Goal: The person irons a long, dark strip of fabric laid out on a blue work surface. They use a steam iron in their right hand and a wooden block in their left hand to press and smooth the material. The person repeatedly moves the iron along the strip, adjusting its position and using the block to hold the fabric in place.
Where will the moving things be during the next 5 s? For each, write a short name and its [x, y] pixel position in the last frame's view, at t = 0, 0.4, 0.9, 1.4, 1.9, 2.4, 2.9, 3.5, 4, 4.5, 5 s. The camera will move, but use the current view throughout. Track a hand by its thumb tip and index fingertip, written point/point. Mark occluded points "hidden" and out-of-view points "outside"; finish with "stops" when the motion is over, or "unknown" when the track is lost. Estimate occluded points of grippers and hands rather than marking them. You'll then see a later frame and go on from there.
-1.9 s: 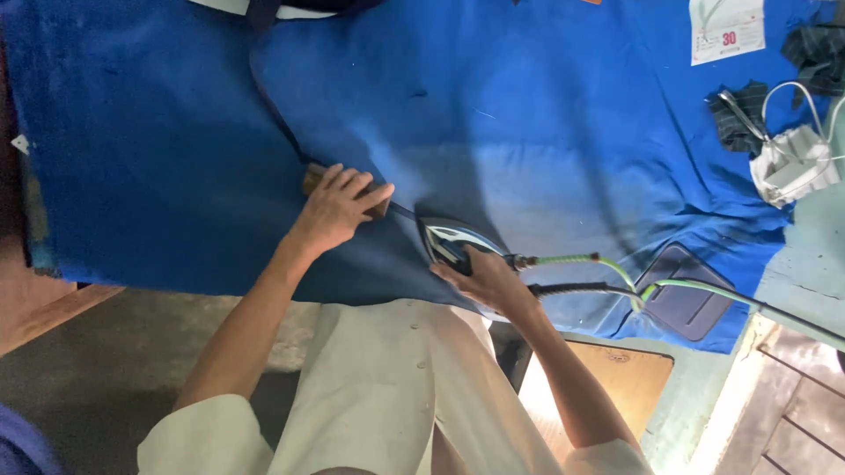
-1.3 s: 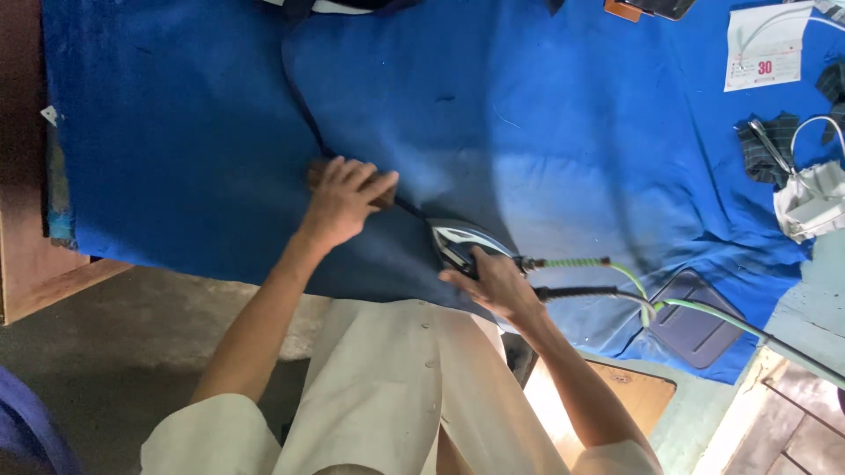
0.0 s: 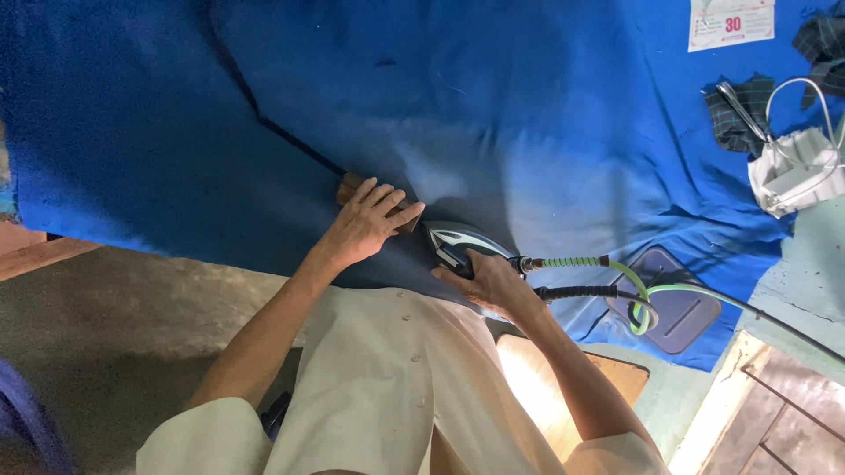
steam iron: [470, 256] [575, 304] [656, 310] [637, 300] [626, 310] [626, 310] [626, 310] [645, 314] [516, 301] [457, 276] [432, 253]
wooden block: [379, 202] [398, 216] [405, 219] [365, 74] stops
long dark fabric strip: [291, 139] [291, 139] [291, 139] [290, 136] [329, 152] [271, 132] [253, 128] [273, 141] [274, 141] [280, 147] [290, 156]
left hand: [395, 229]/[419, 209] [415, 241]/[441, 222] [418, 241]/[444, 224] [356, 198]/[376, 180] [235, 86]/[236, 95] [143, 56]/[124, 55] [411, 254]/[415, 226] [413, 257]/[420, 228] [415, 256]/[421, 228] [386, 239]/[381, 218] [351, 197]/[352, 211]
right hand: [438, 277]/[465, 279] [572, 272]/[576, 297] [714, 275]/[679, 307] [652, 301]/[645, 299] [375, 227]/[356, 242] [412, 226]/[406, 220] [434, 234]/[425, 225] [692, 288]/[684, 310] [506, 298]/[535, 297] [440, 291]/[466, 280] [419, 280]/[444, 259]

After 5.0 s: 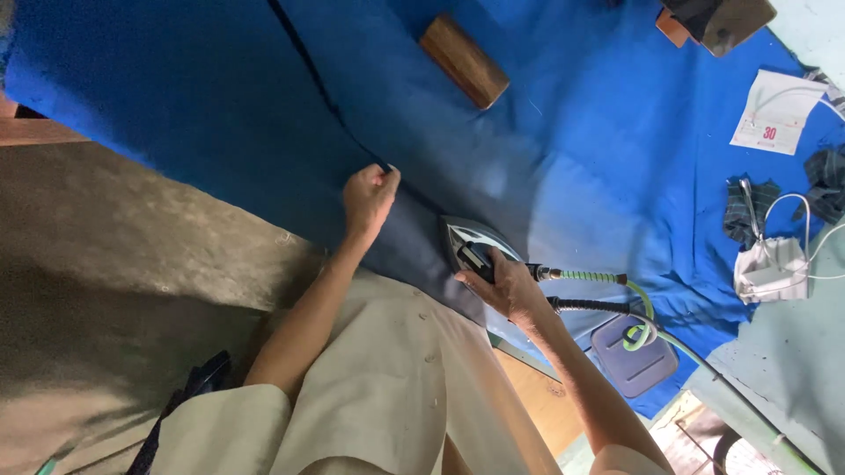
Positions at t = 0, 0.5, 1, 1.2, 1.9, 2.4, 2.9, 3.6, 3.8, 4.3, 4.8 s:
steam iron: [481, 256] [468, 236] [439, 209] [426, 198] [368, 144] [369, 135] [378, 144] [368, 146] [361, 150] [351, 156] [357, 158]
wooden block: [465, 62] [465, 62] [465, 62] [465, 62] [465, 62] [465, 62] [466, 60] [208, 81] [208, 116] [206, 125] [205, 118]
long dark fabric strip: [333, 110] [332, 113] [304, 73] [298, 68] [294, 59] [271, 15] [286, 50] stops
left hand: [397, 175]/[392, 189] [374, 148]/[364, 154] [346, 125]/[338, 125] [339, 118]/[329, 116] [321, 107]/[313, 112] [315, 33]/[312, 43] [465, 100]/[511, 66] [242, 98]/[204, 32] [243, 128]/[211, 73] [254, 121]/[214, 76] [253, 113]/[217, 71]
right hand: [457, 279]/[483, 264] [440, 264]/[470, 255] [407, 240]/[437, 231] [395, 228]/[424, 218] [329, 161]/[367, 166] [321, 154]/[360, 159] [317, 145]/[363, 162] [316, 151]/[358, 164] [317, 154]/[363, 163] [314, 157]/[358, 168] [323, 166]/[362, 174]

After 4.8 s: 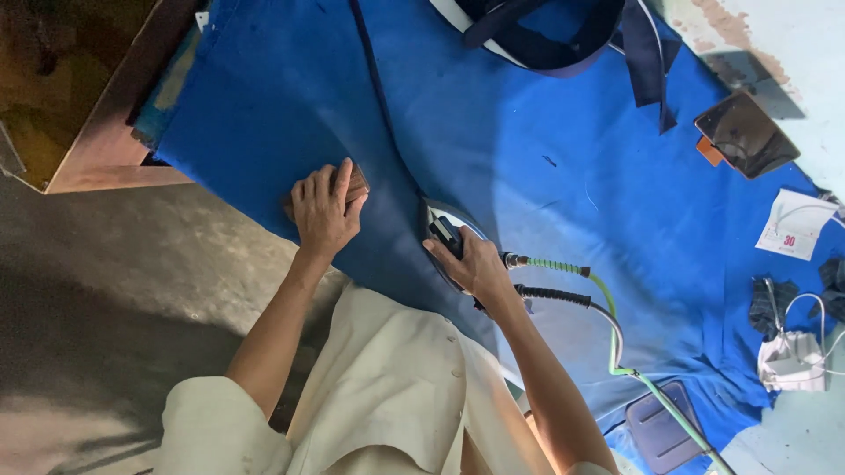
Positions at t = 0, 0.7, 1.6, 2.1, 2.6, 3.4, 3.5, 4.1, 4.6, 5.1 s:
steam iron: [458, 241] [455, 231] [560, 318] [534, 289] [532, 293] [534, 295] [527, 288] [566, 332] [521, 287] [559, 320]
wooden block: [326, 193] [328, 189] [441, 228] [432, 215] [433, 217] [431, 216] [430, 217] [430, 217] [430, 217] [454, 244]
left hand: [366, 192]/[348, 160] [368, 190]/[351, 157] [459, 254]/[490, 229] [452, 240]/[479, 211] [455, 240]/[479, 214] [451, 240]/[476, 213] [451, 239]/[476, 213] [451, 238]/[476, 212] [450, 239]/[475, 212] [459, 269]/[498, 252]
right hand: [427, 244]/[450, 250] [421, 233]/[446, 238] [523, 329]/[541, 326] [487, 297]/[508, 297] [486, 295]/[502, 300] [490, 313]/[512, 309] [482, 301]/[501, 300] [528, 346]/[543, 341] [476, 290]/[495, 299] [515, 320]/[528, 324]

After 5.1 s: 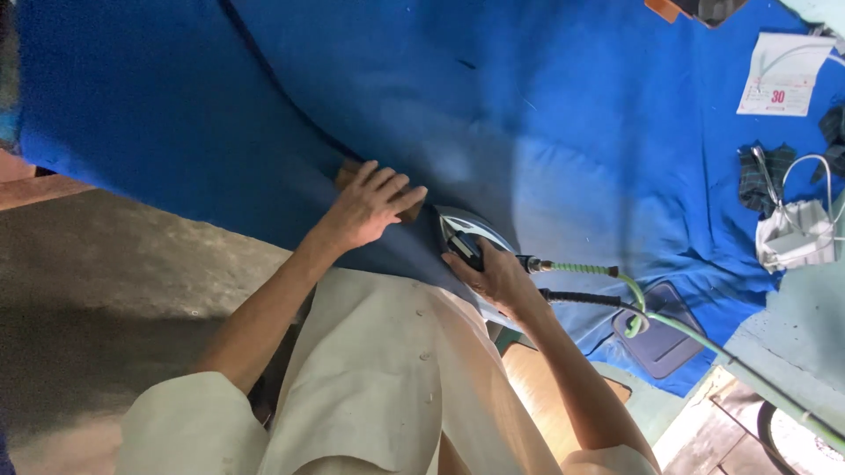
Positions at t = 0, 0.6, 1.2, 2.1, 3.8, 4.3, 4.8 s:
steam iron: [478, 251] [515, 275] [621, 351] [652, 346] [649, 335] stops
wooden block: [380, 190] [420, 206] [450, 224] [481, 240] [414, 63] [425, 45] [425, 45]
left hand: [395, 216]/[424, 188] [434, 232]/[465, 214] [462, 246]/[493, 231] [487, 252]/[523, 247] [420, 85]/[452, 53] outside outside/[498, 3]
right hand: [446, 259]/[469, 261] [502, 289]/[521, 285] [650, 325]/[640, 348] [715, 321]/[687, 334] unknown

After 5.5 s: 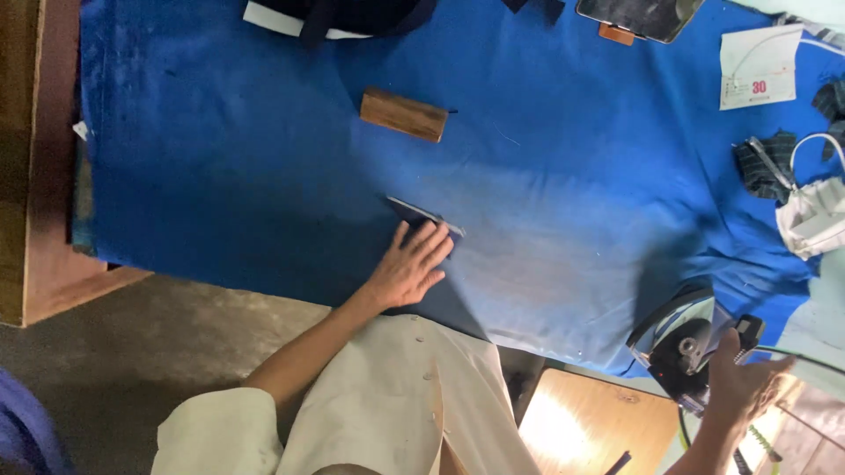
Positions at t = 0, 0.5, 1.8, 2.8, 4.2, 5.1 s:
steam iron: [687, 348] [678, 353] [444, 246] [438, 261] [423, 241] [422, 237]
wooden block: [404, 115] [404, 115] [404, 115] [298, 198] [291, 204] [290, 205]
left hand: [443, 273]/[449, 241] [389, 229]/[379, 221] [383, 180]/[379, 171] [328, 211]/[320, 174] [334, 206]/[308, 174] [334, 206]/[307, 171]
right hand: [732, 335]/[777, 359] [716, 324]/[703, 332] [408, 251]/[435, 248] [399, 268]/[431, 260] [382, 221]/[414, 229] [374, 232]/[409, 230]

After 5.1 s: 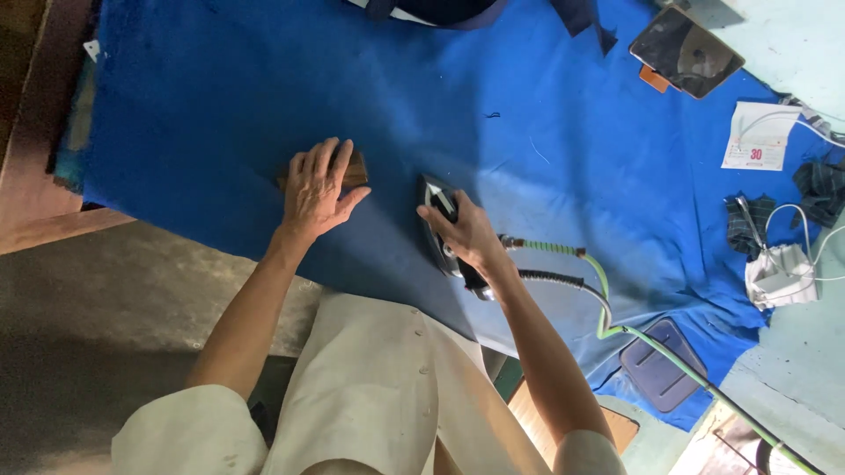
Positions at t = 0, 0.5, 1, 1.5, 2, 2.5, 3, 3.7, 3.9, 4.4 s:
steam iron: [450, 230] [482, 275] [533, 312] [602, 309] [605, 304] [532, 299] [472, 249] [443, 237] stops
wooden block: [325, 173] [423, 199] [444, 229] [436, 142] [436, 132] stops
small triangular navy fabric piece: [467, 220] [467, 220] [467, 220] [467, 220] [547, 260] [513, 280] [501, 286] [487, 294] [487, 300] [487, 303]
left hand: [368, 182]/[352, 141] [443, 226]/[462, 193] [459, 258]/[486, 235] [466, 195]/[498, 166] [477, 248]/[478, 246] [457, 240]/[442, 210] [417, 241]/[412, 223] [486, 318]/[485, 275] stops
right hand: [414, 216]/[443, 220] [447, 273]/[467, 274] [505, 316]/[518, 317] [626, 285]/[629, 305] [634, 277]/[621, 297] [514, 317]/[535, 313] [444, 267]/[473, 259] [409, 252]/[434, 233] [409, 252]/[434, 230] [409, 243]/[434, 228]

